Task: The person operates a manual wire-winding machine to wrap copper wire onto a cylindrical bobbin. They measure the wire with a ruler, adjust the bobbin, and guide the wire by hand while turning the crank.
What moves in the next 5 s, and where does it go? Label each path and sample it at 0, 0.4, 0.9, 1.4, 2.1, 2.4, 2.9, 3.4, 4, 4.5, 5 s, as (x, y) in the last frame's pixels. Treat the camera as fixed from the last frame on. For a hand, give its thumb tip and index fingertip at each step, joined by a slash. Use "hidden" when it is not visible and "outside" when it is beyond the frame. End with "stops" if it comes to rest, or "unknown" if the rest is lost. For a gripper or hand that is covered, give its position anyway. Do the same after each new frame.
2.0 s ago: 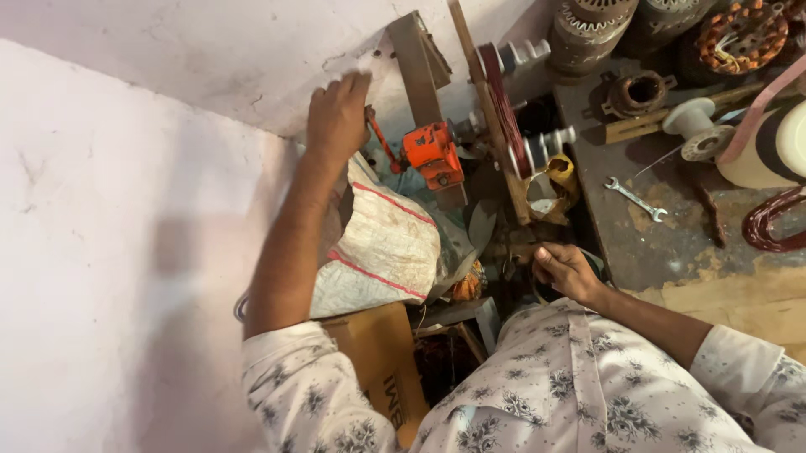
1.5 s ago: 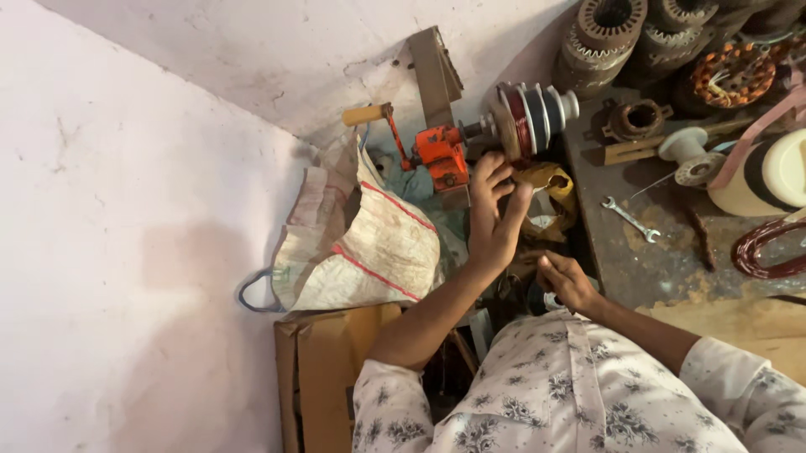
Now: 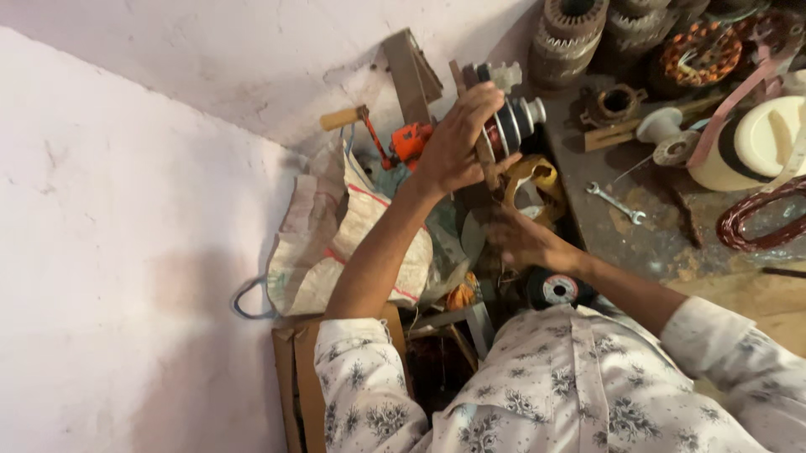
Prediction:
orange crank with wooden handle: (351, 116) (351, 116) (351, 116) (351, 116) (351, 116) (351, 116) (351, 116) (351, 116) (382, 136) (395, 176) (400, 198)
wooden winding arm with stepped bobbins and copper coil: (496, 126) (498, 119) (493, 110) (488, 97) (487, 90) (495, 110) (482, 115) (490, 120) (486, 104) (479, 102) (480, 100)
thin copper wire strand: (501, 199) (512, 193) (513, 181) (507, 176) (503, 219) (555, 211) (523, 210) (528, 200) (527, 207) (525, 208) (518, 205)
left hand: (520, 162)/(500, 103) (525, 157)/(499, 90) (471, 57)/(479, 52) (499, 105)/(481, 50) (498, 100)/(492, 70) (473, 61)/(475, 60) (459, 32)/(453, 56) (454, 54)/(445, 40) (387, 108)/(390, 123) (401, 164)/(413, 175) (401, 205)/(387, 172)
right hand: (504, 254)/(492, 210) (524, 223)/(513, 204) (530, 217)/(519, 192) (523, 209)/(512, 189) (552, 303)/(526, 284) (585, 272)/(569, 244) (549, 247)/(537, 225) (550, 240)/(539, 220) (544, 243)/(535, 223) (542, 246)/(534, 225) (534, 242)/(524, 225)

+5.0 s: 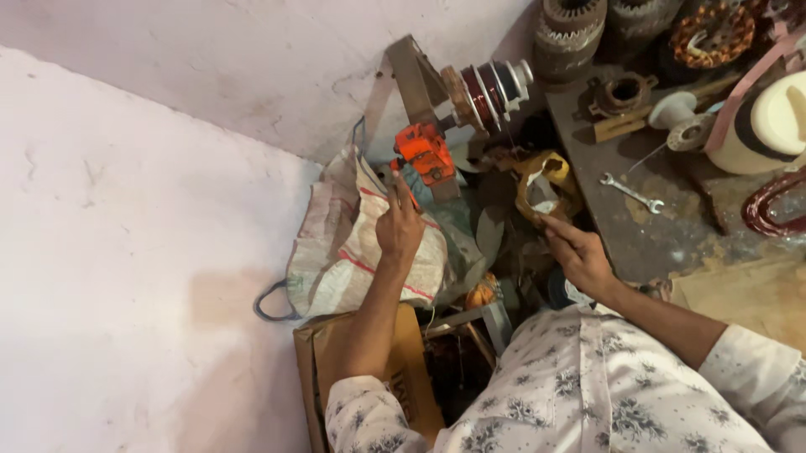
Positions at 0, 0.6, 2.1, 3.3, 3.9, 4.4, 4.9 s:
thin copper wire strand: (528, 199) (536, 217) (532, 187) (499, 105) (499, 110) (516, 164) (538, 200)
left hand: (412, 205)/(395, 174) (416, 207)/(396, 174) (511, 109)/(466, 92) (518, 125)/(466, 96) (517, 123)/(465, 96) (515, 112)/(465, 96) (490, 74)/(468, 78)
right hand: (547, 236)/(535, 219) (555, 251)/(540, 231) (556, 210)/(546, 197) (509, 105)/(504, 108) (509, 109)/(503, 111) (549, 179)/(527, 170) (564, 248)/(551, 218)

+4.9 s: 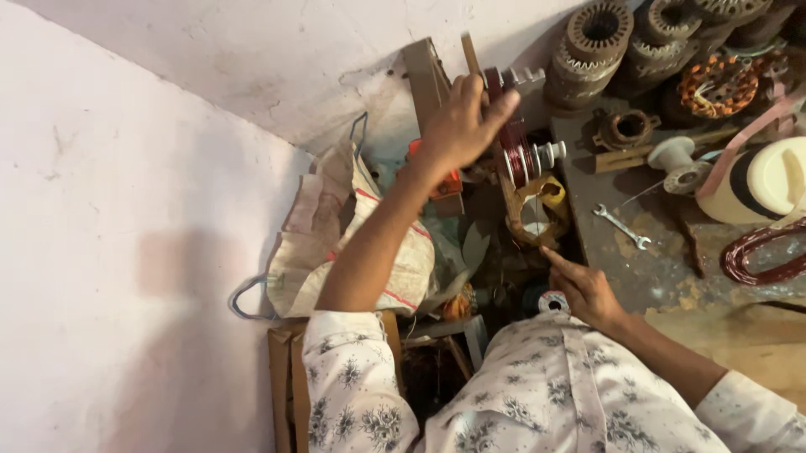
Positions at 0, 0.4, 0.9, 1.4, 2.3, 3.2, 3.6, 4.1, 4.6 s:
orange crank with wooden handle: (407, 205) (408, 197) (407, 206) (405, 205) (378, 163) (397, 179) (399, 200) (378, 174) (374, 140)
wooden winding arm with stepped bobbins and copper coil: (510, 128) (505, 119) (501, 113) (501, 117) (505, 131) (490, 123) (490, 121) (501, 134) (498, 142)
left hand: (512, 100)/(486, 97) (416, 193)/(379, 160) (414, 221)/(395, 181) (406, 227)/(391, 176) (352, 176)/(384, 158) (423, 182)/(417, 176) (406, 227)/(396, 191) (351, 186)/(387, 169) (360, 140)/(379, 136)

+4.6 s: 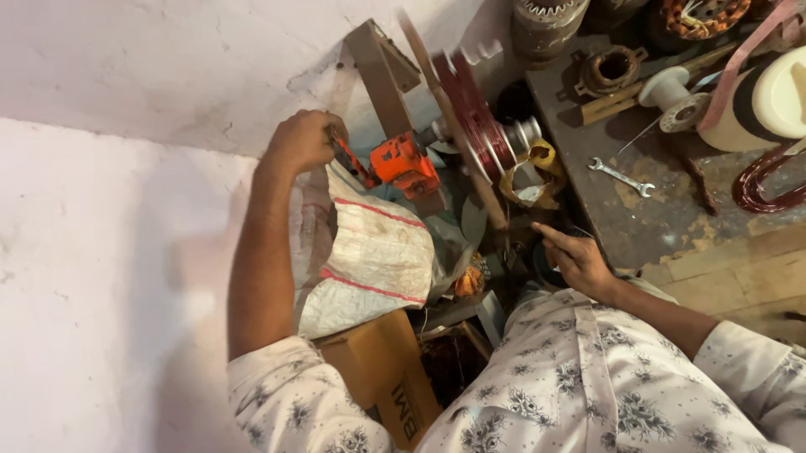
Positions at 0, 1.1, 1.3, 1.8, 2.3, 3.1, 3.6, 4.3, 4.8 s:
orange crank with wooden handle: (340, 145) (385, 189) (390, 203) (369, 212) (338, 163) (368, 174) (390, 199) (373, 209) (362, 201)
wooden winding arm with stepped bobbins and copper coil: (472, 118) (461, 98) (467, 98) (471, 105) (481, 124) (461, 110) (457, 88) (473, 114) (469, 107)
left hand: (325, 149)/(344, 140) (403, 190)/(394, 191) (402, 217)/(396, 215) (348, 209)/(344, 201) (326, 152)/(313, 134) (397, 163)/(392, 153) (404, 209)/(395, 207) (375, 230)/(363, 185) (392, 225)/(376, 170)

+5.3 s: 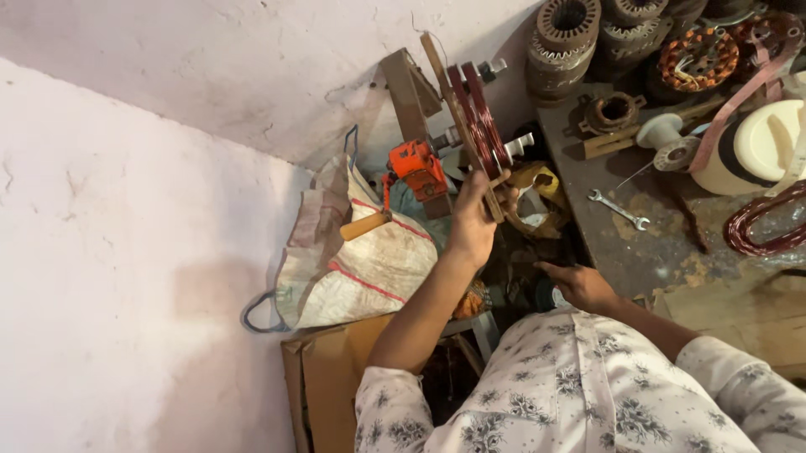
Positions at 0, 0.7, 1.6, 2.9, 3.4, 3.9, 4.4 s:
wooden winding arm with stepped bobbins and copper coil: (479, 121) (479, 117) (480, 120) (477, 150) (487, 118) (490, 136) (489, 123)
thin copper wire strand: (529, 244) (520, 263) (525, 217) hidden (541, 222) (532, 224) (523, 136)
left hand: (469, 178)/(494, 167) (509, 170)/(506, 168) (461, 90)/(427, 48) (585, 290)/(557, 254) (466, 104)/(437, 75) (479, 98)/(459, 53) (501, 128)/(472, 68)
right hand: (548, 280)/(527, 255) (541, 293)/(511, 276) (547, 258)/(533, 234) (555, 252)/(540, 237) (566, 259)/(556, 238) (556, 262)/(543, 240) (533, 225)/(521, 191)

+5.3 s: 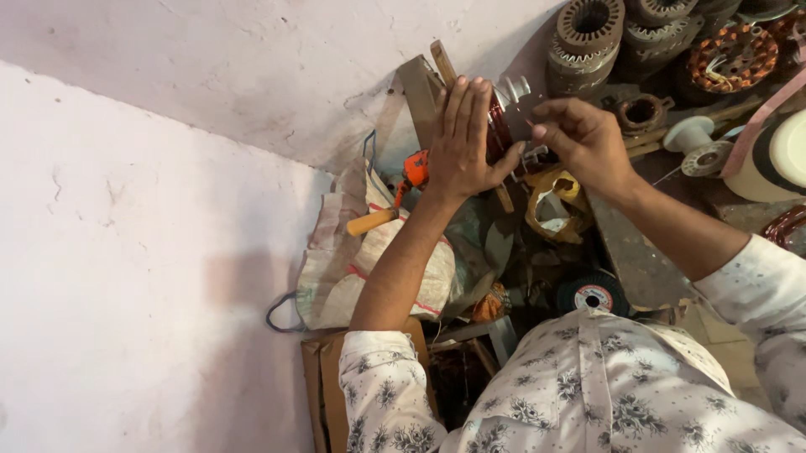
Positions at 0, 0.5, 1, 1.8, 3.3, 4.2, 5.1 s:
orange crank with wooden handle: (378, 219) (378, 219) (378, 219) (378, 219) (378, 219) (397, 189) (383, 158)
wooden winding arm with stepped bobbins and copper coil: (499, 126) (501, 126) (511, 125) (511, 128) (499, 137) (494, 137) (497, 146)
thin copper wire strand: (525, 113) (528, 127) (545, 86) (524, 181) (532, 184) (531, 176) (540, 206)
left hand: (520, 140)/(483, 86) (518, 138)/(496, 85) (526, 141)/(505, 84) (527, 148)/(501, 86) (518, 149)/(491, 93) (411, 212)/(393, 174) (369, 161)/(389, 141)
right hand: (539, 130)/(535, 117) (530, 165)/(525, 156) (569, 78)/(559, 61) (525, 205)/(530, 191) (558, 215)/(544, 195) (548, 198)/(540, 184) (558, 240)/(550, 223)

